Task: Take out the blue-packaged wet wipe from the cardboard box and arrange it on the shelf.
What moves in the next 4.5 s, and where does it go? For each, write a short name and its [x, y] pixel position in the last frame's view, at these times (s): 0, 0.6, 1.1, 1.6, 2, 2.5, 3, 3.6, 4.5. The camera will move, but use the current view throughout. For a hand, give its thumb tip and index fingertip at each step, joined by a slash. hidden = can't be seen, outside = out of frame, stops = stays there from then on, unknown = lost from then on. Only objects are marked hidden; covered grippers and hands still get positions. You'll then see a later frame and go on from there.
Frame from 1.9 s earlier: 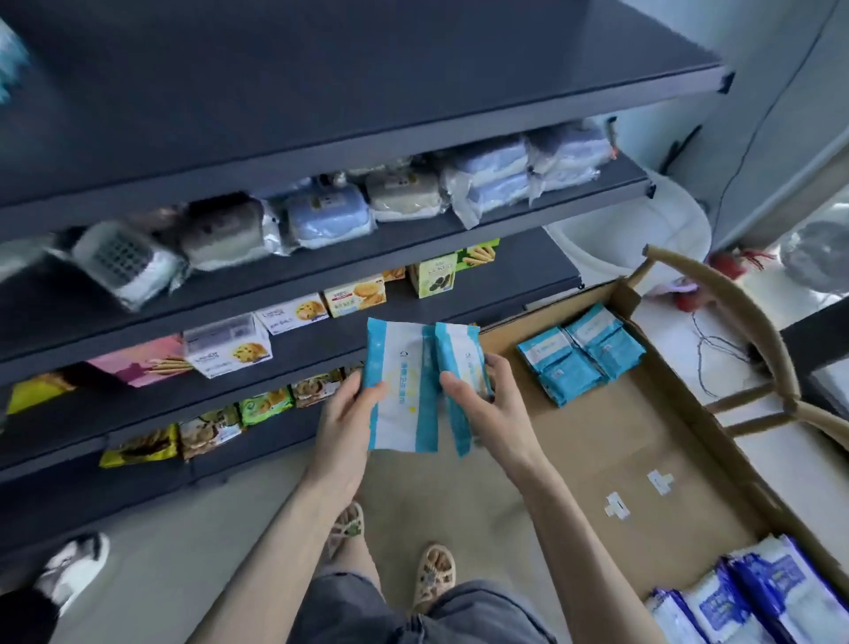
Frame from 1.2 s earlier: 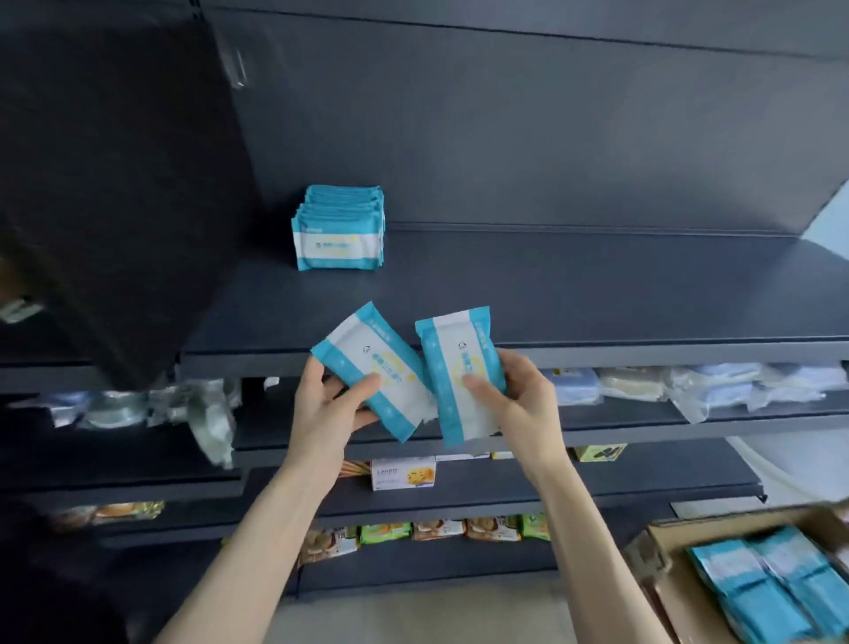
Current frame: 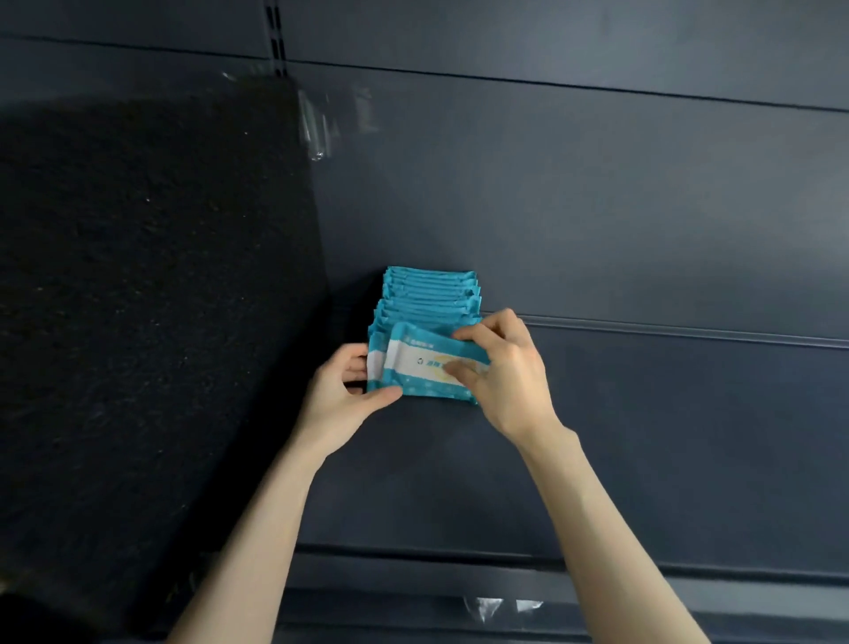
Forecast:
blue wet wipe pack: [438, 364] [418, 374] [420, 373] [423, 380] stops
left hand: [398, 388]/[385, 352] [401, 387]/[378, 351] [404, 383]/[380, 317] [412, 369]/[394, 315] [679, 539]/[662, 490] outside outside outside outside
right hand: [448, 362]/[454, 331] [438, 390]/[471, 315] [440, 386]/[467, 317] [468, 377]/[491, 324] [782, 591]/[775, 552] outside outside outside outside

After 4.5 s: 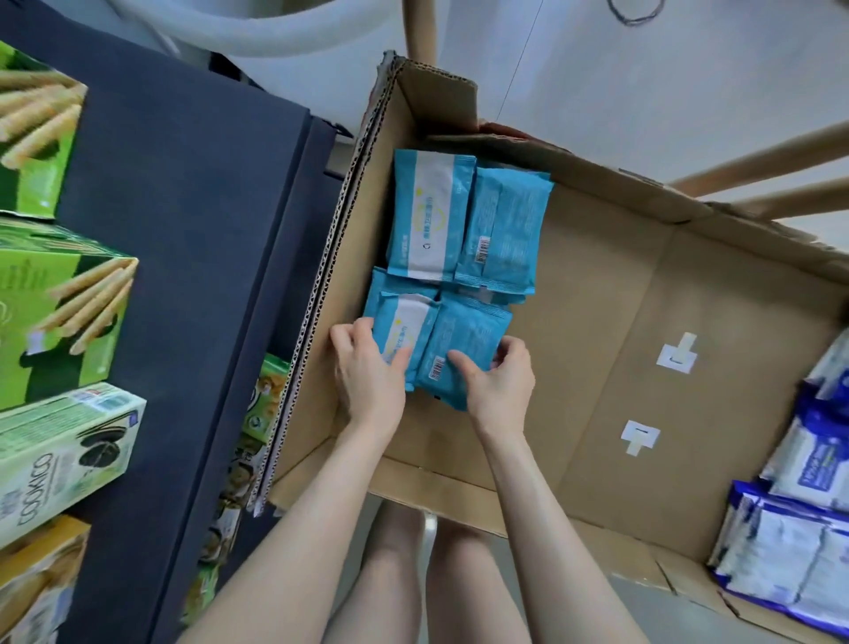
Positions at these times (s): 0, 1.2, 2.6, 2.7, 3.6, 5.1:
blue wet wipe pack: [403, 337] outside hidden hidden hidden hidden
blue wet wipe pack: [463, 348] outside hidden hidden hidden hidden
left hand: [403, 343]/[371, 321] outside unknown

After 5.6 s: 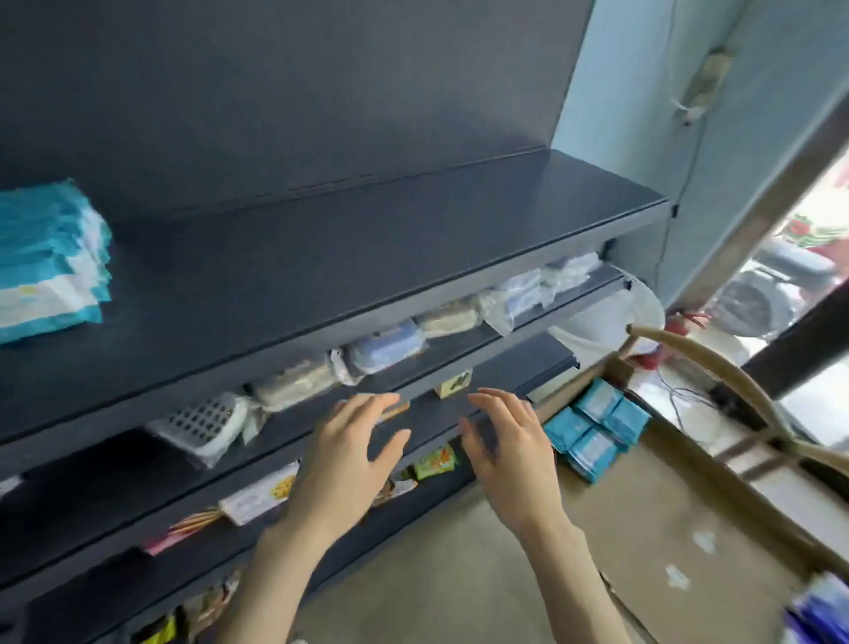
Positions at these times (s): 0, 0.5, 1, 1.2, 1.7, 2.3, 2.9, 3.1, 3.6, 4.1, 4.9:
blue wet wipe pack: [565, 429] [565, 429] [565, 429] [565, 429] [565, 429] [571, 434] [589, 418] [603, 417] [650, 458] [541, 424] [116, 349]
blue wet wipe pack: [593, 453] [593, 453] [593, 453] [593, 453] [593, 453] [596, 453] [623, 435] [633, 435] [684, 463] [629, 411] [212, 313]
left hand: [407, 424]/[401, 391] [608, 551]/[604, 519] [606, 432]/[606, 419] [596, 408]/[594, 400] [581, 420]/[575, 409] [574, 441]/[559, 429] [586, 406]/[587, 410] [597, 404]/[606, 410] [665, 448]/[659, 456] [568, 422]/[522, 408] [98, 357]/[82, 324]
right hand: [462, 418]/[465, 399] [657, 582]/[660, 563] [644, 451]/[648, 445] [627, 424]/[630, 422] [610, 436]/[615, 440] [595, 451]/[610, 460] [630, 436]/[628, 441] [641, 433]/[635, 441] [684, 458]/[676, 463] [612, 399]/[609, 389] [272, 301]/[287, 302]

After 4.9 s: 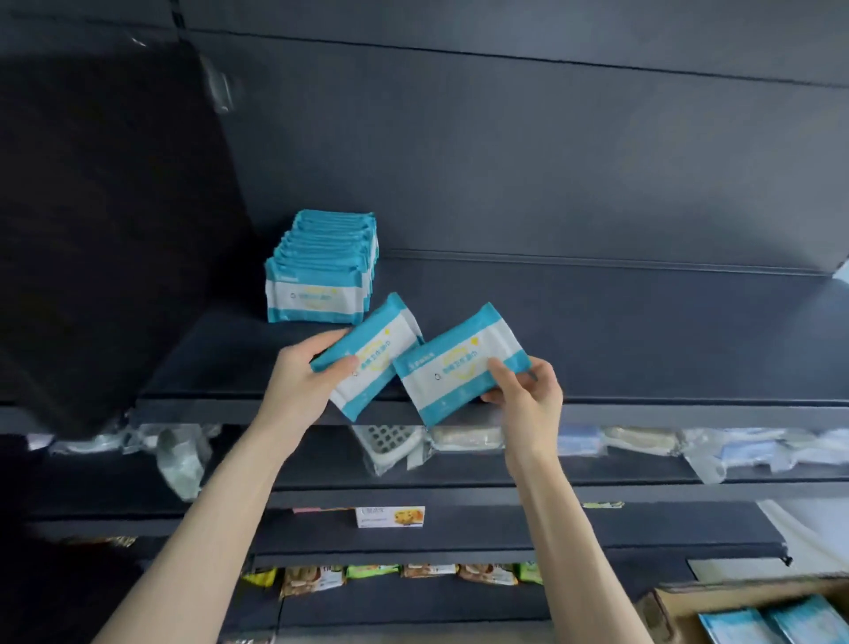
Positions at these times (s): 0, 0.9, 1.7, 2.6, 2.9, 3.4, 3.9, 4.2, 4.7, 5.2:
blue wet wipe pack: [370, 356] [309, 278] hidden hidden hidden hidden hidden hidden hidden hidden
blue wet wipe pack: [462, 363] [326, 304] [302, 302] [288, 300] stops
left hand: [358, 358]/[360, 330] [295, 293]/[287, 273] [294, 307]/[281, 267] [283, 293]/[252, 244] [335, 292]/[336, 271] outside/[706, 643] outside outside [828, 633]/[826, 622] [745, 641]/[729, 602]
right hand: [493, 360]/[505, 365] [353, 312]/[371, 314] [324, 309]/[346, 253] [338, 298]/[360, 260] [420, 318]/[435, 299] outside outside outside outside outside

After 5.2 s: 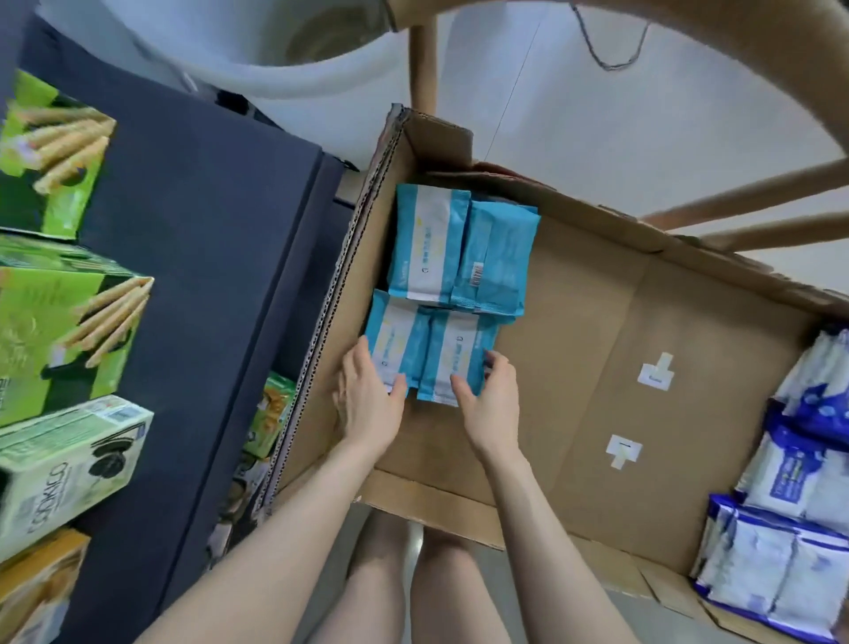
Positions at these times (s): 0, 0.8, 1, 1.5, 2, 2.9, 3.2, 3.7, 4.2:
blue wet wipe pack: [397, 340] [397, 367] [380, 434] outside hidden hidden hidden hidden hidden
blue wet wipe pack: [456, 357] [463, 392] [477, 449] outside hidden hidden hidden hidden hidden
left hand: [397, 372]/[359, 334] [399, 383]/[389, 381] [379, 447]/[375, 445] outside unknown
right hand: [454, 374]/[483, 351] [464, 389]/[473, 392] [471, 462]/[489, 439] outside unknown

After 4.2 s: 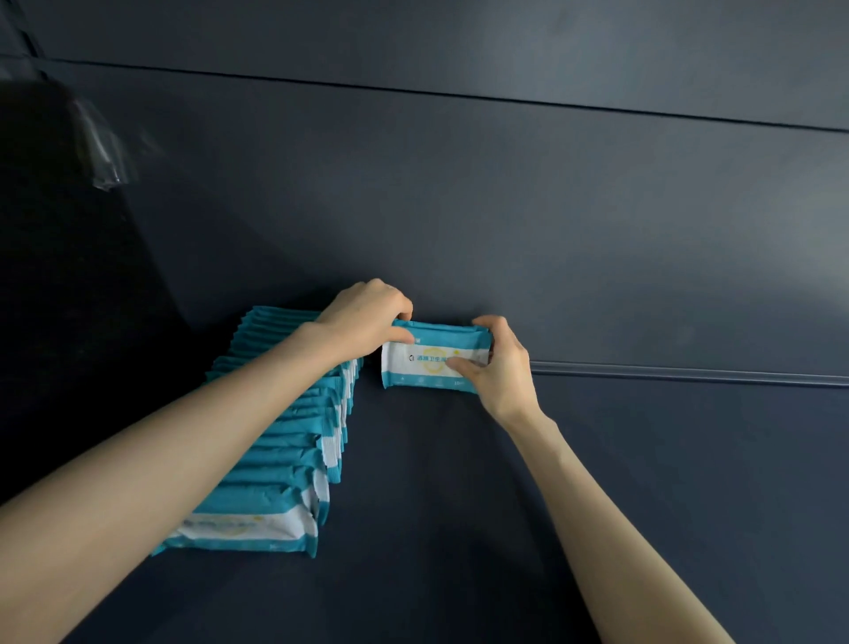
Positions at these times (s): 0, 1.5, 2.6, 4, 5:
blue wet wipe pack: [435, 357] [419, 344] stops
left hand: [417, 337]/[404, 317] [600, 432]/[593, 388] outside outside outside
right hand: [449, 358]/[472, 324] [718, 471]/[734, 433] outside outside outside

